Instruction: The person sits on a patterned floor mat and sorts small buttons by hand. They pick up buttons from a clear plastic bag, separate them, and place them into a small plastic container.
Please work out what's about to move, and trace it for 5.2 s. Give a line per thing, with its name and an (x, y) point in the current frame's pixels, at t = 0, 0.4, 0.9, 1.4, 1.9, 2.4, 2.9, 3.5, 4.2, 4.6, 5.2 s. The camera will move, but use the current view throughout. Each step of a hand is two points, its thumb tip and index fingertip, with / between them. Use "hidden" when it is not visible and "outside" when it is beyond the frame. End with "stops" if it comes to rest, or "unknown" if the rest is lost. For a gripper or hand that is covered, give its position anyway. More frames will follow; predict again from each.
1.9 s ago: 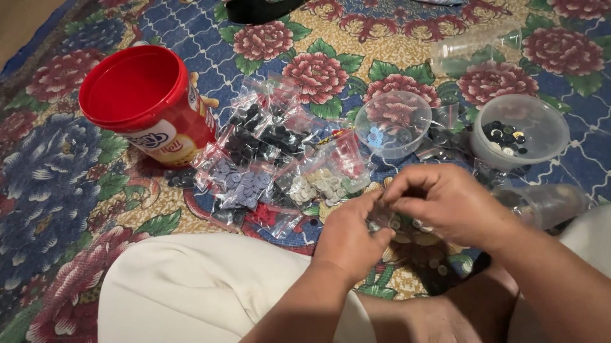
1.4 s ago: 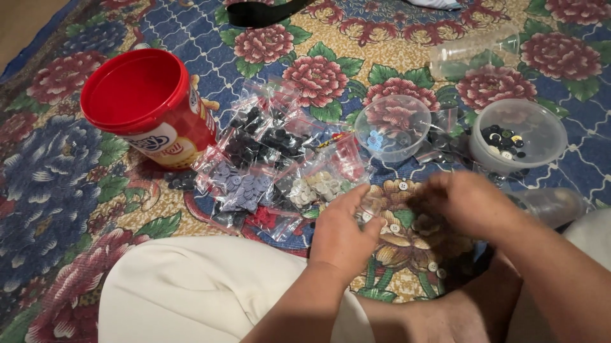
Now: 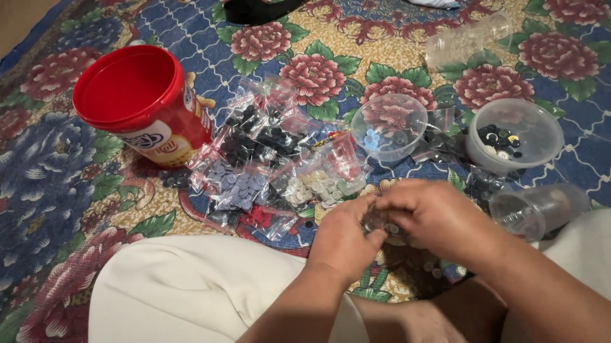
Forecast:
right hand: (385, 216)/(376, 211) (392, 211)/(371, 213) (374, 227)/(371, 200) (387, 235)/(383, 240) (399, 201)/(396, 197) (408, 190)/(395, 182) (420, 233)/(426, 233) (387, 208)/(378, 199) (411, 234)/(394, 224) (411, 239)/(400, 230) (393, 215)/(391, 216)

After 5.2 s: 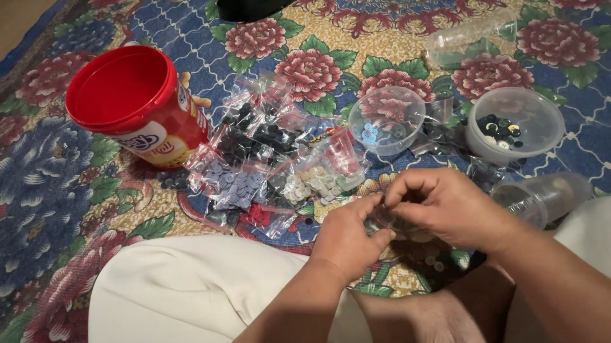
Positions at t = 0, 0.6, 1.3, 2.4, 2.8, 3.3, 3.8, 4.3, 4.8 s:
small zip bag of white buttons: (377, 220) (375, 217) (373, 216) (379, 217) (377, 219) (355, 201) (371, 214) (372, 215) (376, 218)
clear plastic cup: (541, 200) (541, 200) (562, 194) (554, 193) stops
left hand: (389, 233)/(384, 196) (384, 227)/(380, 193) (385, 225)/(380, 193) (387, 231)/(385, 195) (384, 230)/(383, 208) (369, 207)/(356, 180) (378, 225)/(375, 193) (382, 225)/(377, 191) (387, 228)/(381, 193)
right hand: (392, 209)/(390, 211) (429, 204)/(412, 200) (460, 226)/(468, 200) (398, 202)/(396, 197) (385, 202)/(373, 196) (400, 207)/(386, 203) (390, 217)/(385, 210) (437, 222)/(433, 231) (430, 268)/(424, 257)

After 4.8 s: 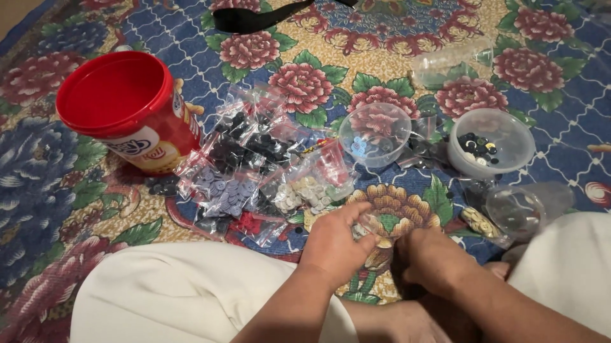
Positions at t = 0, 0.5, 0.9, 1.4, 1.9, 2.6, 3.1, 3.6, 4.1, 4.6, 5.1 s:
small zip bag of white buttons: (364, 228) (367, 227) (363, 232) (367, 228) (370, 223) (372, 223) (366, 224) (360, 251) (358, 248) (342, 223) (342, 212)
left hand: (374, 237)/(369, 204) (371, 239)/(370, 204) (370, 239)/(375, 207) (384, 242)/(366, 185) (392, 238)/(382, 216) (384, 237)/(378, 228) (354, 185)/(359, 195) (377, 229)/(370, 221) (365, 241)/(360, 230) (338, 237)/(348, 233) (339, 215)/(345, 201)
right hand: (414, 278)/(408, 267) (383, 209)/(380, 207) (379, 224)/(370, 220) (371, 220)/(386, 230) (382, 219)/(383, 231) (386, 225)/(381, 230) (388, 218)/(379, 212) (371, 229)/(364, 231) (368, 230)/(367, 236) (347, 230)/(353, 242) (346, 222)/(347, 231)

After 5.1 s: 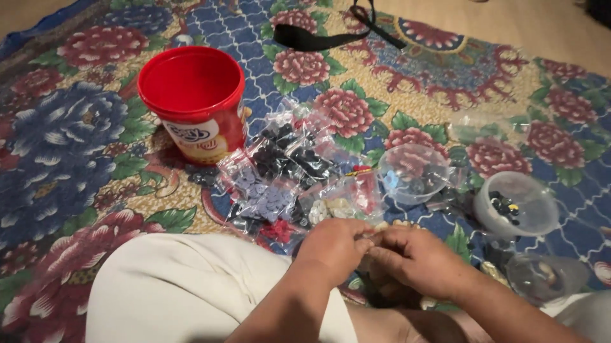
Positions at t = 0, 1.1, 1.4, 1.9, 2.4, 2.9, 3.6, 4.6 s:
left hand: (367, 242)/(371, 230) (376, 251)/(363, 251) (372, 253)/(364, 252) (382, 261)/(383, 239) (376, 257)/(376, 241) (377, 259)/(363, 214) (382, 257)/(369, 253) (382, 239)/(379, 235)
right hand: (371, 251)/(370, 259) (388, 257)/(389, 256) (384, 252)/(385, 253) (396, 235)/(388, 242) (392, 233)/(402, 247) (393, 245)/(385, 248) (397, 247)/(397, 255) (394, 243)/(387, 242)

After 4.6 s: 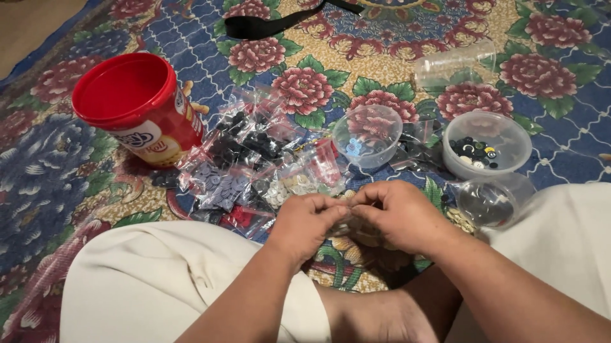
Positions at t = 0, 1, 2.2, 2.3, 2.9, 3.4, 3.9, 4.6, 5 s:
small zip bag of white buttons: (343, 215) (346, 224) (341, 218) (341, 219) (338, 217) (304, 181) (305, 183) (319, 179) (320, 185)
clear tub with light blue buttons: (368, 136) (368, 136) (366, 135) (367, 139) (371, 111) stops
zip bag of black buttons: (416, 155) (416, 155) (416, 155) (416, 155) (396, 148) (362, 172) (335, 165) (359, 181) (359, 181)
zip bag of pale gold buttons: (461, 220) (461, 220) (461, 220) (461, 220) (461, 220) (461, 220) (461, 220) (402, 208) (371, 202)
left hand: (346, 211)/(346, 207) (344, 213)/(346, 218) (334, 210)/(339, 216) (335, 210)/(339, 215) (335, 210)/(339, 215) (280, 182)/(290, 177) (273, 177)/(282, 173) (295, 180)/(303, 174) (296, 183)/(305, 181)
right hand: (355, 212)/(350, 213) (347, 214)/(361, 225) (375, 191)/(373, 148) (378, 183)/(376, 160) (394, 165)/(400, 139) (371, 200)/(370, 180) (341, 190)/(340, 147) (451, 222)/(449, 192) (369, 211)/(387, 176)

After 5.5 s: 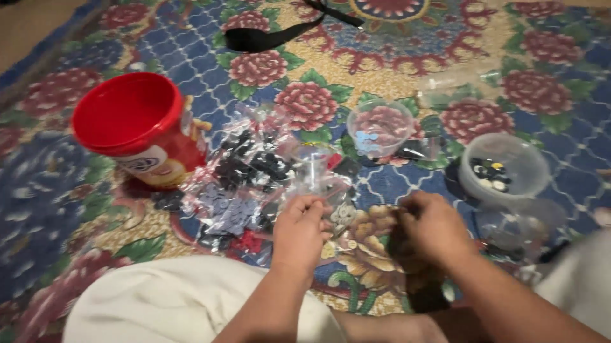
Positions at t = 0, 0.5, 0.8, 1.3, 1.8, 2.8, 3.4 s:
small zip bag of white buttons: (340, 217) (347, 221) (333, 226) (346, 233) (317, 208) (360, 230) hidden
small zip bag of dark buttons: hidden (459, 231) (434, 207) (426, 164) stops
left hand: (318, 205)/(327, 203) (330, 213)/(343, 217) (313, 211)/(324, 206) (342, 220)/(343, 222) (305, 194)/(311, 195) (348, 224)/(355, 215) (363, 204)/(344, 180)
right hand: (403, 213)/(401, 207) (467, 246)/(472, 233) (426, 216)/(421, 211) (345, 238)/(354, 199) (304, 221)/(311, 182) (361, 233)/(357, 211) (358, 218)/(368, 204)

